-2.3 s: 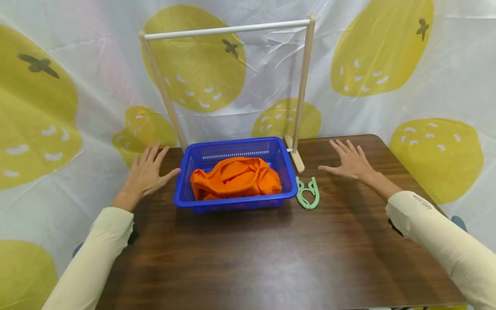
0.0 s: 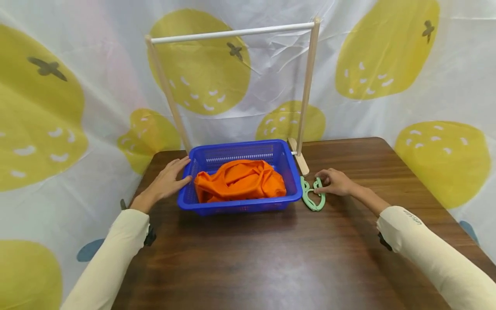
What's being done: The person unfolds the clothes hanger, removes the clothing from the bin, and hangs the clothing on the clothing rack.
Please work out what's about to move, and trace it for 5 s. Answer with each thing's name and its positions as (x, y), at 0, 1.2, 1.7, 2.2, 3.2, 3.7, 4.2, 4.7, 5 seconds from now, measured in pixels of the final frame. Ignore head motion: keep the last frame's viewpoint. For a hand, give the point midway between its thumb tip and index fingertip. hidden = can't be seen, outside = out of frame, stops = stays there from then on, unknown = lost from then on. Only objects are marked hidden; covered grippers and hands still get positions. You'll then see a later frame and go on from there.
green folding clothes hanger: (314, 198) (316, 171) (301, 150) (272, 148) (243, 158) (241, 159) (244, 159) (245, 153) (245, 153)
left hand: (197, 168) (197, 167) (203, 158) (218, 148) (236, 139) (231, 142) (218, 150) (213, 158) (214, 159)
right hand: (314, 182) (317, 154) (304, 134) (275, 132) (248, 140) (249, 138) (258, 132) (263, 126) (264, 125)

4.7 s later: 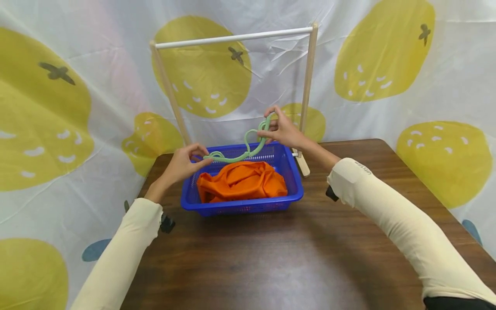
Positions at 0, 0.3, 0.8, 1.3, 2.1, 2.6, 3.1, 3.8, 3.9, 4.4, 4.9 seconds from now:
green folding clothes hanger: (246, 154) (246, 154) (246, 153) (244, 154) (235, 144) (237, 141) (243, 146) (246, 150) stops
left hand: (215, 159) (216, 160) (225, 155) (221, 157) (214, 153) (218, 155) (224, 157) (227, 159) (227, 159) (229, 159) (226, 150)
right hand: (264, 128) (264, 126) (264, 126) (267, 128) (270, 145) (269, 152) (260, 151) (248, 149) stops

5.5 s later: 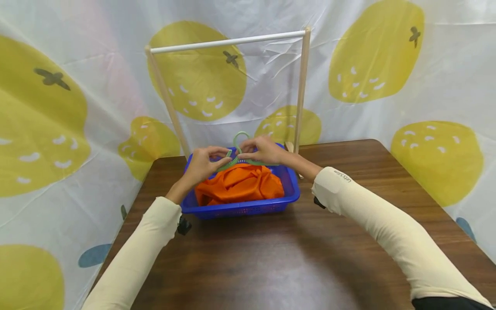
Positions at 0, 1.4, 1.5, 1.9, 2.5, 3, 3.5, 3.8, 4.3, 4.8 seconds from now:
green folding clothes hanger: (239, 156) (251, 151) (252, 150) (251, 150) (245, 150) (241, 148) (238, 146) (236, 147) (230, 152) (228, 154)
left hand: (234, 156) (198, 162) (198, 165) (199, 168) (217, 167) (215, 167) (214, 165) (221, 163) (234, 155) (233, 157)
right hand: (242, 156) (254, 150) (254, 149) (253, 150) (248, 151) (254, 155) (259, 154) (257, 156) (251, 158) (254, 159)

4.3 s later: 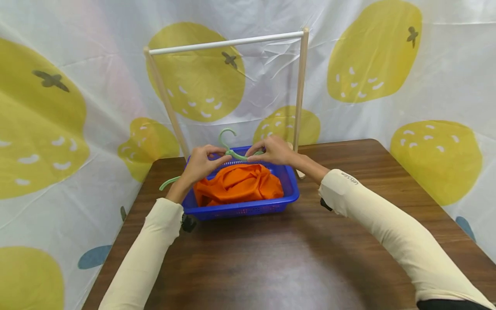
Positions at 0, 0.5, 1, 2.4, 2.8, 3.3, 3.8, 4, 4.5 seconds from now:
green folding clothes hanger: (229, 152) (227, 154) (226, 154) (223, 154) (219, 154) (217, 153) stops
left hand: (233, 156) (232, 157) (230, 158) (228, 158) (224, 158) (223, 157) stops
right hand: (250, 159) (253, 159) (255, 158) (253, 138) (265, 135) (276, 137) (279, 144) (279, 148) (272, 152)

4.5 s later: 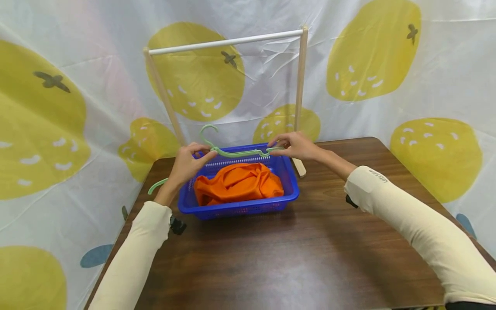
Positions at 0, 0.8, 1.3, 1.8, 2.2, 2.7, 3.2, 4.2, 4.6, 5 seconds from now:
green folding clothes hanger: (215, 149) (230, 146) (239, 137) (249, 140) (252, 141) (272, 141) (282, 146) (276, 143) (276, 150) (272, 149)
left hand: (220, 153) (224, 156) (209, 160) (216, 158) (217, 163) (212, 172) (213, 172) (216, 174) stops
right hand: (271, 151) (263, 152) (271, 145) (256, 145) (255, 145) (273, 145) (283, 150) (278, 146) (277, 153) (274, 153)

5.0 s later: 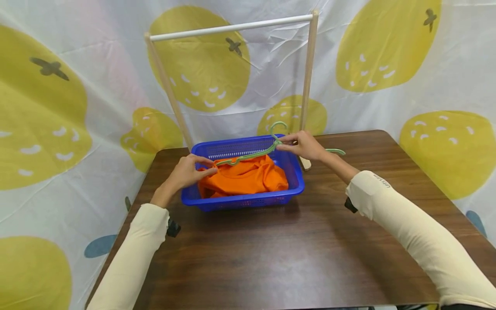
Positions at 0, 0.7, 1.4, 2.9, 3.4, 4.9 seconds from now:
green folding clothes hanger: (277, 142) (278, 138) (265, 138) (251, 137) (246, 138) (221, 136)
orange shirt: (243, 177) (242, 175) (238, 173) (235, 171) (236, 171) (231, 170)
left hand: (221, 168) (222, 154) (233, 146) (233, 150) (239, 146) (227, 140)
right hand: (279, 146) (279, 143) (268, 141) (253, 139) (249, 140) (261, 142)

